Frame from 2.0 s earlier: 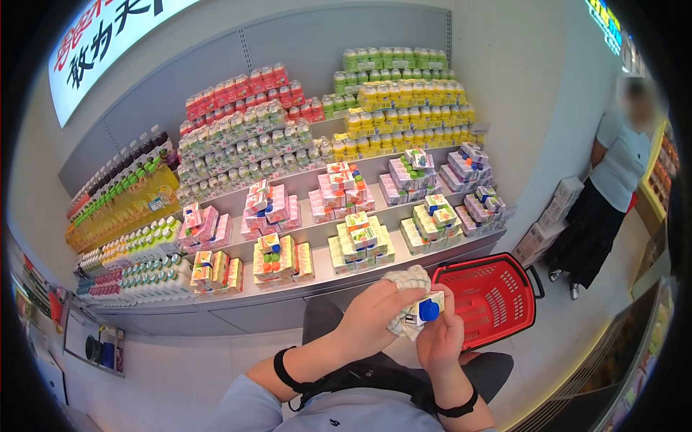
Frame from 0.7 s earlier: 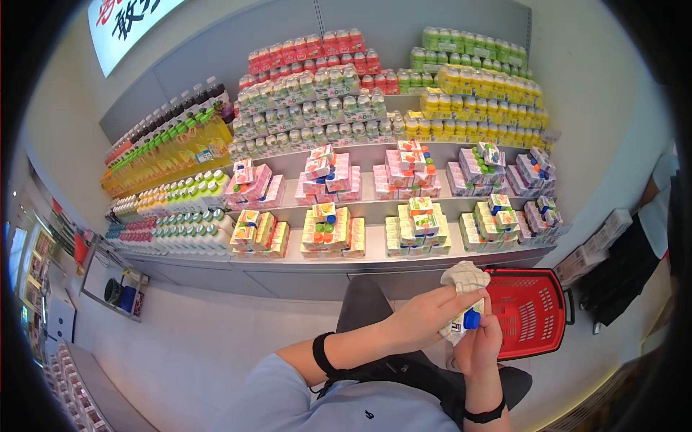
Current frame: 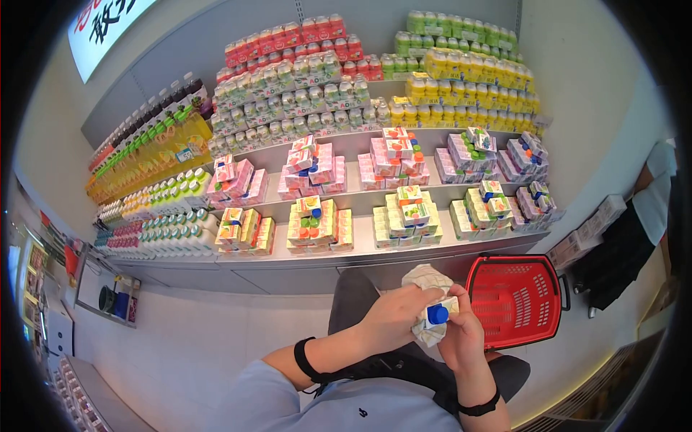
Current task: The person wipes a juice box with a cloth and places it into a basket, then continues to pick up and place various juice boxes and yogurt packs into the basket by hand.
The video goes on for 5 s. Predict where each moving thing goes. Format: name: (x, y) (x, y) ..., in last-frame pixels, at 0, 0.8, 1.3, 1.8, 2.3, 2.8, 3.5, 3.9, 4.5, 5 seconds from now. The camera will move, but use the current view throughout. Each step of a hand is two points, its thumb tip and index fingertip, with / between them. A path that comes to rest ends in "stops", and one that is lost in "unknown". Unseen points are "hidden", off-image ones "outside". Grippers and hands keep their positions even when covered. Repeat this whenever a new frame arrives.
white cloth: (426, 285) (344, 304) (384, 316) (392, 320) (441, 334) (444, 337) (448, 331) (454, 338) (437, 338) (423, 327)
yellow-green juice box with blue cap: (439, 312) (418, 292) (400, 290) (360, 254) (310, 225) (312, 225) (311, 220) stops
left hand: (428, 326)/(440, 292) (350, 328)/(364, 298) (391, 331)/(391, 293) (356, 253)/(356, 251) (308, 224)/(298, 233) (315, 238)/(308, 198) (311, 230)/(309, 204) (249, 217)/(240, 209) (236, 160)/(218, 153) (228, 157)/(212, 159)
right hand: (453, 314)/(449, 285) (442, 296)/(437, 283) (420, 287)/(415, 283) (397, 311)/(394, 299) (452, 323)/(450, 313) (454, 328)/(453, 319) (462, 326)/(461, 316) (470, 339)/(462, 327) (433, 313)/(434, 320) (415, 310)/(419, 318)

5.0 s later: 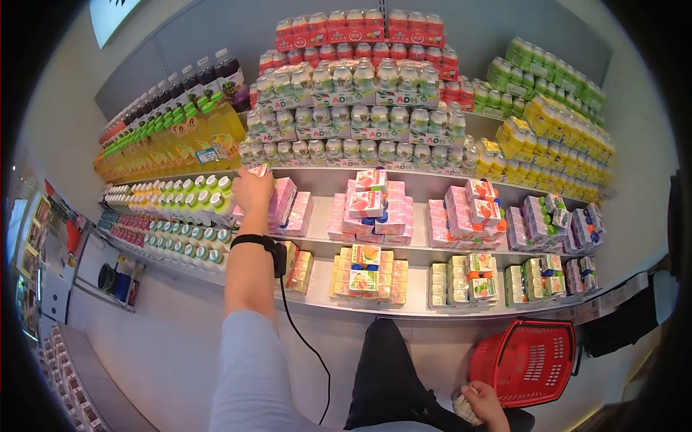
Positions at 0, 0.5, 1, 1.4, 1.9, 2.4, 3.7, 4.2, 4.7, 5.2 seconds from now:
white cloth: (466, 408) (462, 400) (486, 421) (495, 426) hidden hidden (494, 425) (504, 426) (538, 430) (539, 421)
pair of pink peach juice boxes: (256, 173) (475, 358) (507, 386) (518, 390) (531, 406) (522, 391) (518, 397) (523, 399) (546, 409) (573, 406)
pair of pink juice multipacks with mixed caps: (280, 200) (280, 200) (280, 200) (280, 200) (266, 198) (269, 198) (272, 199) (280, 205) (493, 308) (532, 367)
left hand: (266, 174)/(244, 173) (469, 374)/(475, 340) (527, 388)/(521, 351) (464, 310)/(452, 274) (285, 216)/(240, 200) (285, 214)/(250, 201) (285, 221)/(257, 202) (285, 231)/(267, 195) (447, 345)/(472, 306) (517, 377)/(524, 362)
right hand: (462, 391)/(464, 399) (474, 379)/(476, 343) (503, 404)/(490, 383) (542, 405)/(527, 374) (556, 400)/(535, 370) (552, 387)/(528, 357) (552, 411)/(531, 381) (551, 418)/(531, 386) (554, 421)/(535, 399) (568, 425)/(552, 403)

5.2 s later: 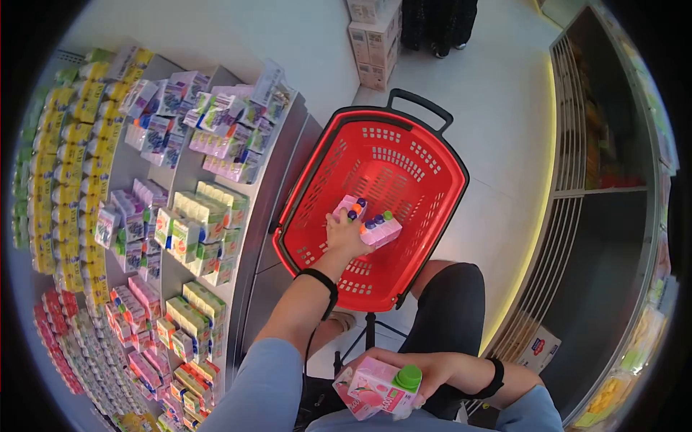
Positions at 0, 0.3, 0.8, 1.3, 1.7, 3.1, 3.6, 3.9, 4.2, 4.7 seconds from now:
white cloth: (353, 415) (377, 378) (410, 318) (435, 317) (434, 320) hidden hidden hidden hidden (408, 340)
pair of pink peach juice boxes: (375, 387) (426, 300) (403, 276) (381, 230) hidden hidden hidden hidden hidden hidden
pair of pink juice multipacks with mixed caps: (367, 220) (375, 228) (377, 236) stops
left hand: (368, 251)/(357, 223) (382, 251)/(371, 235) (408, 304)/(408, 250) (390, 249)/(378, 221) (385, 264)/(379, 242) unknown
right hand: (420, 405)/(351, 372) (459, 321)/(411, 280) (404, 293)/(403, 266) (449, 312)/(447, 299) (451, 304)/(447, 298) unknown

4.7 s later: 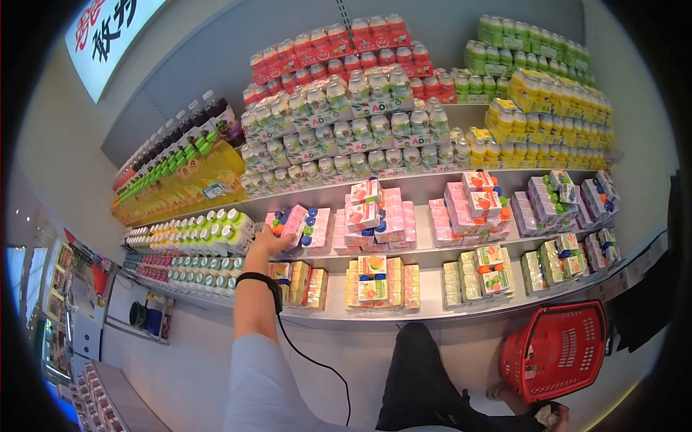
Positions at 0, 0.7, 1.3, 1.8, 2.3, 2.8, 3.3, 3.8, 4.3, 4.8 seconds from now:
white cloth: (546, 417) (546, 415) (546, 417) (550, 414) (554, 422) (566, 422) (563, 420) (551, 418) (545, 424) (550, 419)
pair of pink juice multipacks with mixed caps: (285, 225) (281, 224) (294, 226) (264, 213) (574, 334) (543, 349) (529, 351) stops
pink juice multipack with blue and green caps: (316, 229) (316, 229) (316, 229) (316, 229) (316, 229) (316, 229) (316, 229) (316, 229) (318, 226) (349, 258)
left hand: (295, 241)/(268, 229) (296, 246)/(279, 227) (298, 245)/(282, 221) (265, 245)/(255, 209) (563, 367)/(574, 323) (539, 367)/(543, 343) (554, 376)/(553, 365) (444, 291)/(439, 281) (319, 251)/(305, 235) (368, 272)/(352, 222)
right hand: (564, 408)/(558, 405) (562, 408)/(559, 408) (558, 411)/(558, 409) (562, 407)/(561, 405) (560, 421)/(559, 418) (572, 427)/(570, 424) (577, 420)/(573, 417) (572, 413)/(566, 408) (562, 421)/(558, 416) (565, 413)/(563, 411)

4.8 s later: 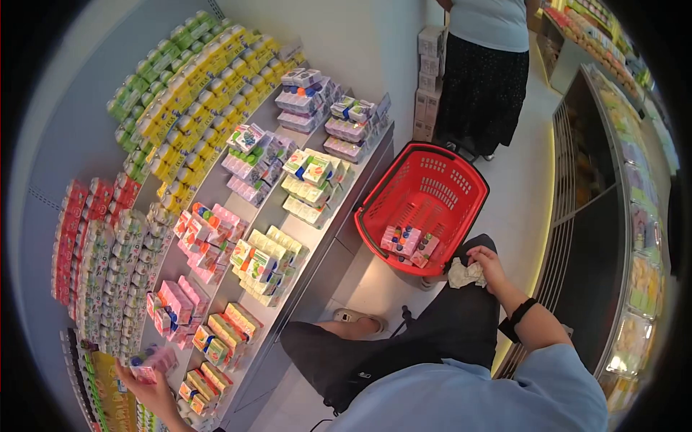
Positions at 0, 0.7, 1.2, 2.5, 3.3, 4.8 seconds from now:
white cloth: (465, 273) (487, 257) (480, 265) (468, 275) (477, 255) (470, 280)
pink juice multipack with blue and green caps: (155, 364) (431, 231) (427, 247) stops
small peach juice boxes: (158, 313) hidden hidden (141, 283) (415, 258) hidden
left hand: (153, 368)/(122, 357) (433, 239)/(428, 227) (419, 241)/(418, 233) (153, 287)/(136, 274) (418, 262)/(411, 256) (175, 325)/(171, 324)
right hand: (474, 254)/(469, 255) (499, 247)/(495, 245) (494, 242)/(488, 243) (479, 255)/(475, 255) (491, 244)/(487, 242) (481, 259)/(474, 259)

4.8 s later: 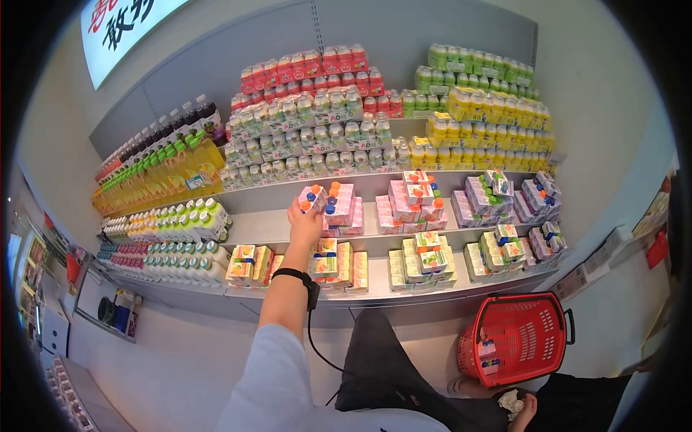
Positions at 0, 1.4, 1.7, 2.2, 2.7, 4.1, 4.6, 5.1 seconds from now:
white cloth: (510, 404) (511, 402) (515, 398) (526, 400) (526, 397) (511, 400) (511, 402) (512, 396)
pink juice multipacks with orange and blue caps: (327, 202) (326, 201) (418, 249) (510, 337) (491, 346) stops
pair of pink juice multipacks with blue caps: (334, 225) (334, 225) hidden hidden hidden (312, 213) (313, 212) (386, 237)
left hand: (324, 216)/(319, 212) (334, 222)/(318, 198) (430, 285)/(436, 246) (515, 353)/(515, 337) (527, 357)/(528, 349) (318, 233)/(310, 213) (326, 224)/(306, 217) (377, 264)/(367, 246)
right hand: (530, 397)/(526, 394) (530, 397)/(528, 396) (531, 393)/(529, 391) (539, 401)/(537, 400) (544, 395)/(541, 395) (531, 391)/(523, 386) (531, 395)/(529, 394) (532, 390)/(530, 389)

